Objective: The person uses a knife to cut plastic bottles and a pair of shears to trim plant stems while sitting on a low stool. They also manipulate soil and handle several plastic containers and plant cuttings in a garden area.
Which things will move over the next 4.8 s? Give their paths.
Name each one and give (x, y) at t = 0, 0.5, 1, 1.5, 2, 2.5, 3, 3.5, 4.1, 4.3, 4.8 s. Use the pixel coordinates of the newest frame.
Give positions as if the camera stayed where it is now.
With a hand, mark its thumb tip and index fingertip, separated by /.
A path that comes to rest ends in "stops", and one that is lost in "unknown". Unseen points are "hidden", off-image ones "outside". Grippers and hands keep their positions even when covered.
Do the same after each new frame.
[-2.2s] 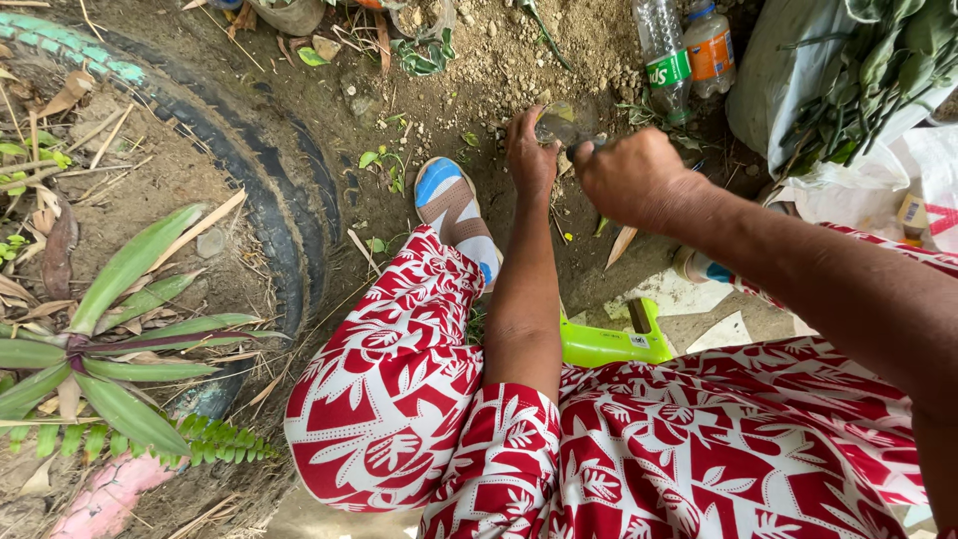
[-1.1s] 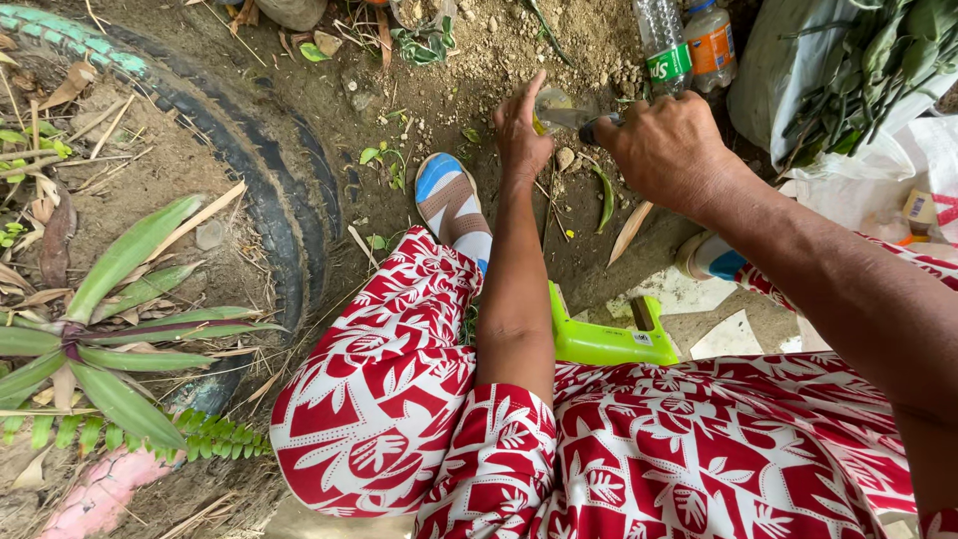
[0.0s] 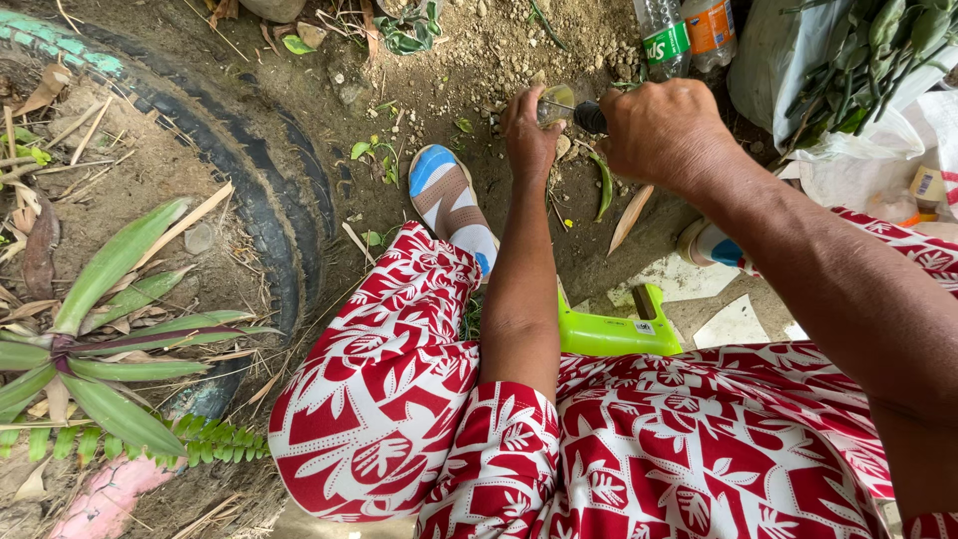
black-handled knife: (578, 111) (567, 129) (591, 91) (578, 100) (595, 110) (579, 111) (567, 99) (584, 96) (612, 97) (595, 115) (573, 103)
cut plastic bottle with yellow label: (554, 105) (553, 104) (546, 99) (546, 86) (551, 104) (549, 105) (545, 101) (544, 96) (539, 93) (541, 98) (541, 102)
left hand: (563, 126)/(541, 86) (558, 124)/(539, 88) (551, 123)/(537, 87) (549, 123)/(520, 73) (557, 122)/(541, 79) (550, 120)/(544, 80) (546, 119)/(543, 79) (546, 117)/(539, 75) (556, 110)/(524, 74) (561, 115)/(515, 67) (557, 119)/(532, 77)
right hand: (603, 145)/(629, 122) (600, 147)/(608, 131) (609, 82)/(632, 95) (621, 130)/(634, 104) (640, 142)/(657, 120) (628, 134)/(630, 116) (603, 108)/(616, 91) (600, 118)/(629, 92) (650, 138)/(687, 106) (640, 143)/(660, 120) (612, 129)/(616, 100)

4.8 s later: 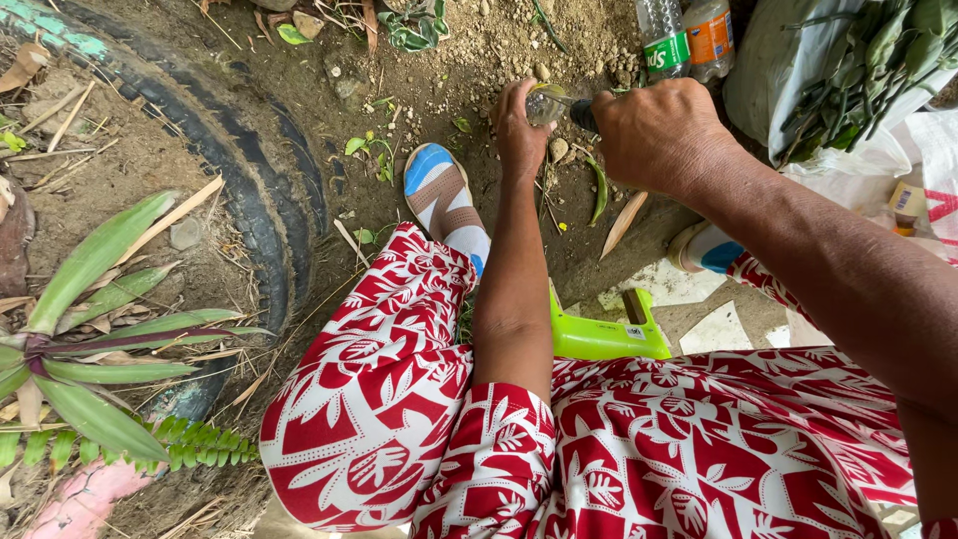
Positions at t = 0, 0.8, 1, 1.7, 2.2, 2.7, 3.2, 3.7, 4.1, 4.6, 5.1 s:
black-handled knife: (576, 108) (554, 105) (559, 108) (576, 122) (801, 32) (668, 84) (667, 84) (665, 81) (657, 91) (687, 70) (677, 91)
cut plastic bottle with yellow label: (543, 105) (543, 102) (545, 101) (550, 103) (544, 82) (564, 64) (580, 108) stops
thin green plant stem: (545, 22) (545, 22) (545, 22) (545, 22) (545, 22) (545, 22) (545, 22) outside outside outside hidden
left hand: (556, 124)/(533, 80) (548, 123)/(530, 82) (549, 123)/(531, 82) (552, 124)/(535, 85) (562, 109)/(529, 66) (573, 90)/(561, 38) (516, 63)/(537, 14) (534, 32)/(539, 18) (611, 12)/outside (886, 59)/(938, 52) (502, 30)/outside
right hand: (614, 136)/(619, 108) (590, 125)/(610, 108) (592, 134)/(610, 116) (622, 151)/(618, 119) (862, 87)/(869, 63) (682, 132)/(709, 121) (676, 132)/(702, 112) (679, 130)/(699, 116) (666, 141)/(687, 125) (687, 135)/(698, 129) (679, 140)/(686, 137)

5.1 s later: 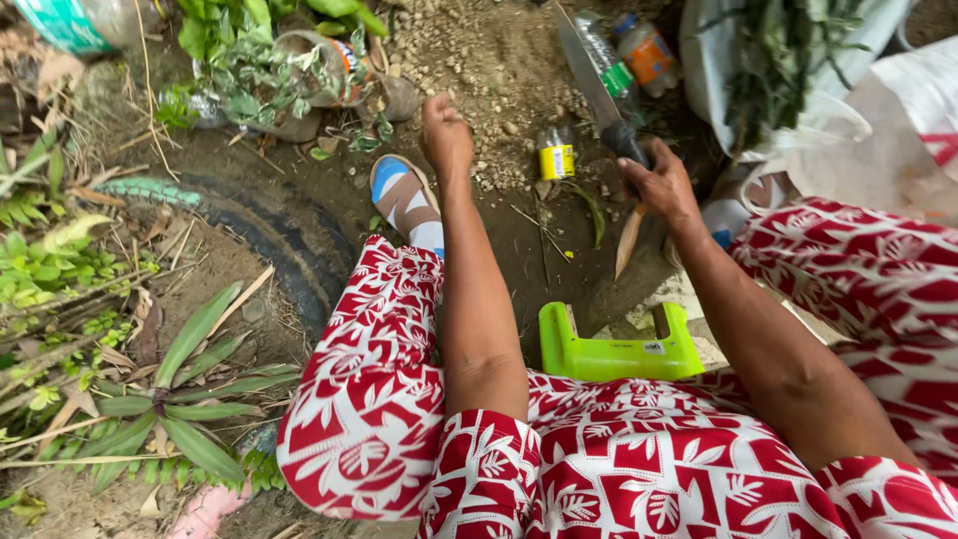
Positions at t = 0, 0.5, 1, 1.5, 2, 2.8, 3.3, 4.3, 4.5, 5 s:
black-handled knife: (608, 120) (611, 136) (602, 135) (593, 140) (597, 141) (607, 107) (615, 127) (563, 158) (536, 173) (502, 188)
cut plastic bottle with yellow label: (555, 154) (557, 165) (500, 133) (458, 143) (451, 148) (451, 139) stops
left hand: (451, 116)/(448, 90) (547, 200)/(555, 122) (490, 141)/(479, 127) (443, 151)/(439, 132) (434, 138)/(425, 129) (493, 73)/(465, 61) (504, 80)/(495, 65) (493, 94)/(497, 82) (458, 113)/(459, 102) (427, 146)/(431, 145)
right hand: (622, 159)/(632, 153) (620, 166)/(638, 159) (618, 164)/(635, 157) (610, 171)/(626, 165) (607, 172)/(625, 161) (610, 147)/(627, 129) (623, 165)/(639, 155) (577, 202)/(596, 187) (556, 215)/(572, 195) (523, 224)/(536, 204)

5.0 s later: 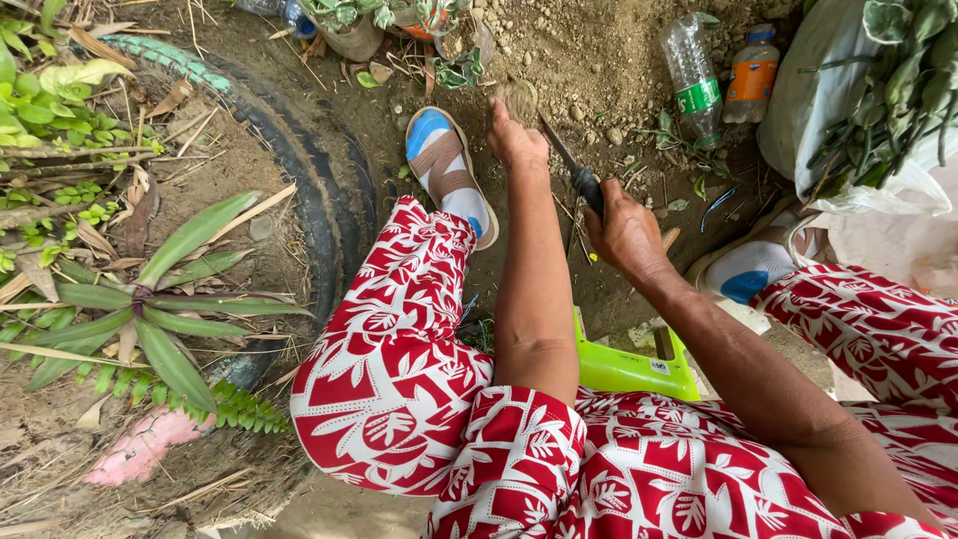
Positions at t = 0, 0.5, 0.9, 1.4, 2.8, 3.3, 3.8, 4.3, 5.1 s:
black-handled knife: (575, 168) (666, 144) (719, 143) (771, 89) (762, 62) (769, 67) (758, 73) (762, 87) (738, 68)
clear Sprite bottle with green label: (693, 78) (693, 78) (693, 78) (737, 65) outside stops
left hand: (494, 104)/(495, 105) (515, 76)/(512, 74) (631, 81)/(630, 72) (730, 107)/(705, 63) (617, 84)/(610, 63) (621, 84)/(617, 63) (629, 79)/(622, 57) (621, 94)/(616, 44) (621, 97)/(609, 35)
right hand: (587, 211)/(606, 193) (661, 192)/(685, 179) (708, 189)/(733, 185) (748, 143)/(776, 137) (740, 119)/(785, 78) (735, 126)/(796, 85) (729, 122)/(777, 85) (738, 138)/(782, 103) (722, 121)/(761, 71)

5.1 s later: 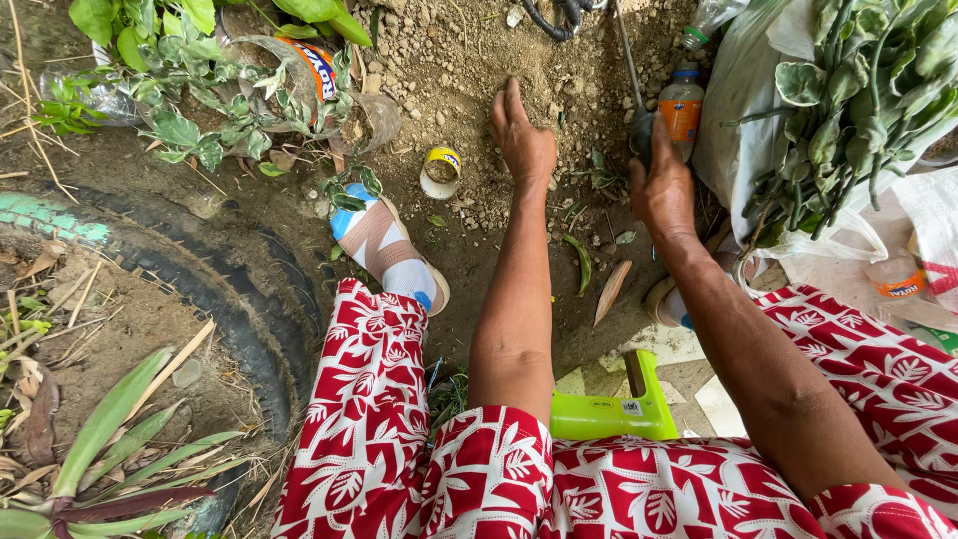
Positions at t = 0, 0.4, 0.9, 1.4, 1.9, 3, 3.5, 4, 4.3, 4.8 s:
black-handled knife: (639, 108) (629, 155) (608, 168) (574, 184) (528, 238) (596, 182) (642, 168) (620, 177) (598, 189) (585, 206)
left hand: (533, 138)/(509, 80) (538, 133)/(515, 83) (538, 83)/(532, 67) (503, 86)/(502, 77) (434, 146)/(430, 135) (508, 146)/(507, 117) (493, 136)/(480, 109) (527, 159)/(494, 108) (534, 162)/(510, 110) (527, 164)/(495, 117)
right hand: (633, 161)/(661, 111) (632, 199)/(649, 152) (602, 214)/(626, 174) (580, 232)/(602, 185) (551, 288)/(560, 237) (627, 242)/(618, 193) (635, 211)/(661, 174) (624, 219)/(641, 181) (605, 234)/(617, 195) (604, 255)/(615, 209)

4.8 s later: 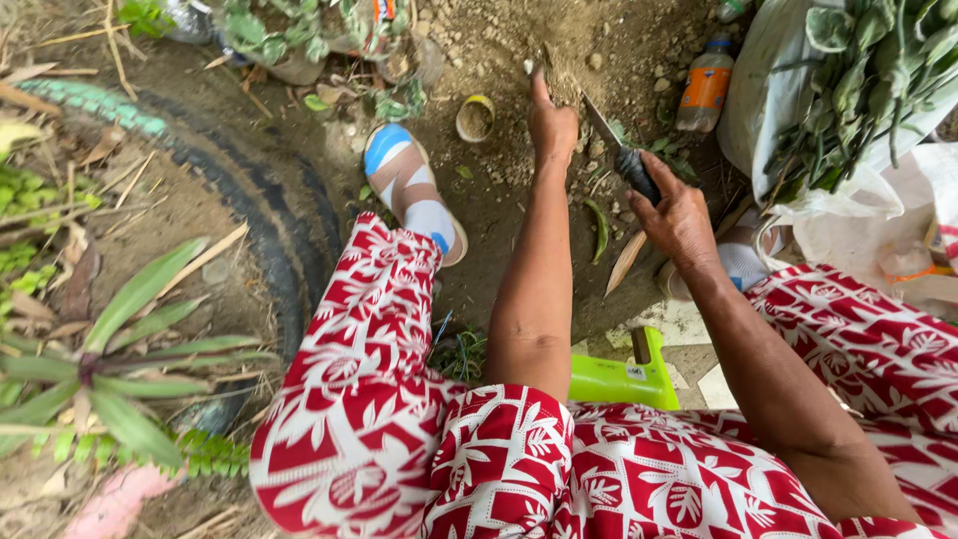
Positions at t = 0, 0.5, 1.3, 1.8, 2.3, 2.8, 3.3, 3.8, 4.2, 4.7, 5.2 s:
black-handled knife: (618, 148) (545, 169) (566, 181) (640, 202) (630, 198) (645, 190) (649, 191) (620, 196) (524, 227) outside outside
left hand: (563, 112)/(536, 63) (482, 138)/(459, 93) (482, 145)/(462, 113) (481, 136)/(464, 134) (518, 147)/(502, 139) (511, 145)/(498, 138) (507, 134)/(512, 132) (498, 122)/(493, 128) (349, 144)/(337, 141) (709, 90)/(717, 70) (876, 35)/(827, 48)
right hand: (632, 198)/(647, 153) (565, 214)/(574, 165) (597, 222)/(591, 172) (662, 252)/(666, 200) (652, 248)/(659, 197) (662, 242)/(674, 190) (666, 242)/(676, 192) (652, 248)/(659, 190) (573, 270)/(561, 216) (952, 242)/outside outside

